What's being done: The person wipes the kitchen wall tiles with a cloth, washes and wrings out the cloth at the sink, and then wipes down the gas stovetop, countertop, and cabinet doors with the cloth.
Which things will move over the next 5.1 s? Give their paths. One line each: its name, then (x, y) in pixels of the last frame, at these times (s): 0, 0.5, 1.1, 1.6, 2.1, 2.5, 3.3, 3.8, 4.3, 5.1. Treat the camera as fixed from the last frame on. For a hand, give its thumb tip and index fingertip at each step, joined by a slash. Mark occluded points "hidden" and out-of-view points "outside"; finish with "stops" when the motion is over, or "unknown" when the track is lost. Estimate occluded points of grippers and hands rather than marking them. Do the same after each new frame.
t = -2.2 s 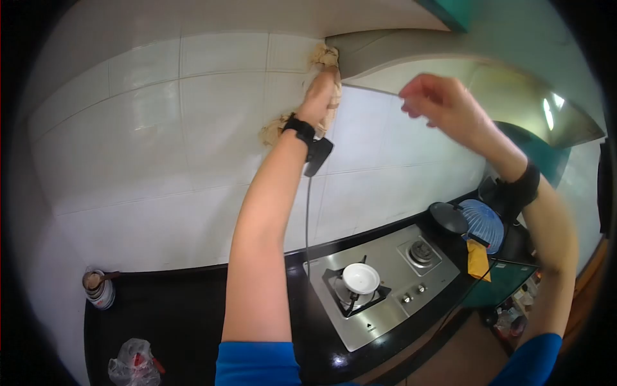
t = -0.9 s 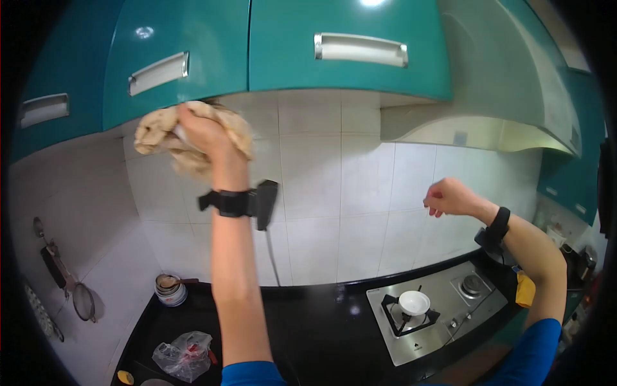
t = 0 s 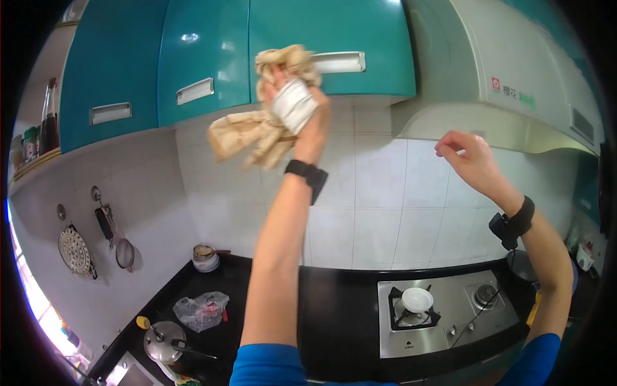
beige cleaning cloth: (270, 108) (345, 125) (317, 17) (325, 94) (356, 102) (267, 111) (206, 122) (155, 142) (241, 221) (337, 286)
left hand: (305, 81)/(287, 62) (342, 116)/(350, 85) outside (315, 78)/(338, 56) (385, 103)/(394, 73) (283, 104)/(293, 86) (200, 113)/(203, 90) (175, 109)/(168, 105) unknown
right hand: (445, 147)/(444, 148) (416, 144)/(415, 140) (432, 151)/(429, 147) (411, 158)/(409, 154) (433, 170)/(430, 169) (404, 173)/(402, 172) (318, 78)/(307, 59) (321, 91)/(311, 73) unknown

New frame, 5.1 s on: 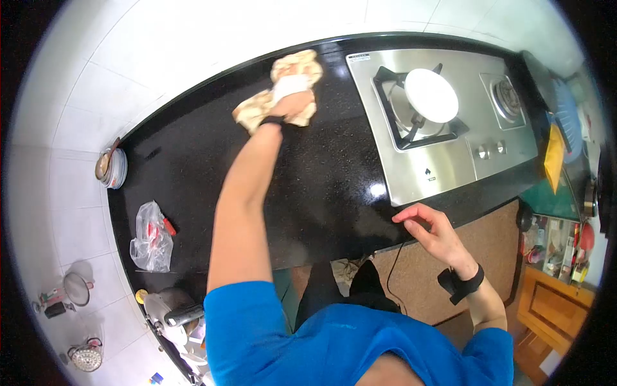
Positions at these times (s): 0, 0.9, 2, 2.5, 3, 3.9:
beige cleaning cloth: (284, 89) (253, 180) (473, 219) (381, 243) (433, 222) (545, 171)
left hand: (301, 85)/(299, 68) (257, 194)/(260, 182) (487, 238)/(492, 216) (370, 261)/(389, 245) (434, 234)/(441, 213) (551, 177)/(554, 167)
right hand: (406, 219)/(398, 214) (304, 237)/(296, 235) (517, 266)/(510, 265) (519, 265)/(515, 263) (547, 205)/(543, 200) (557, 179)/(554, 180)

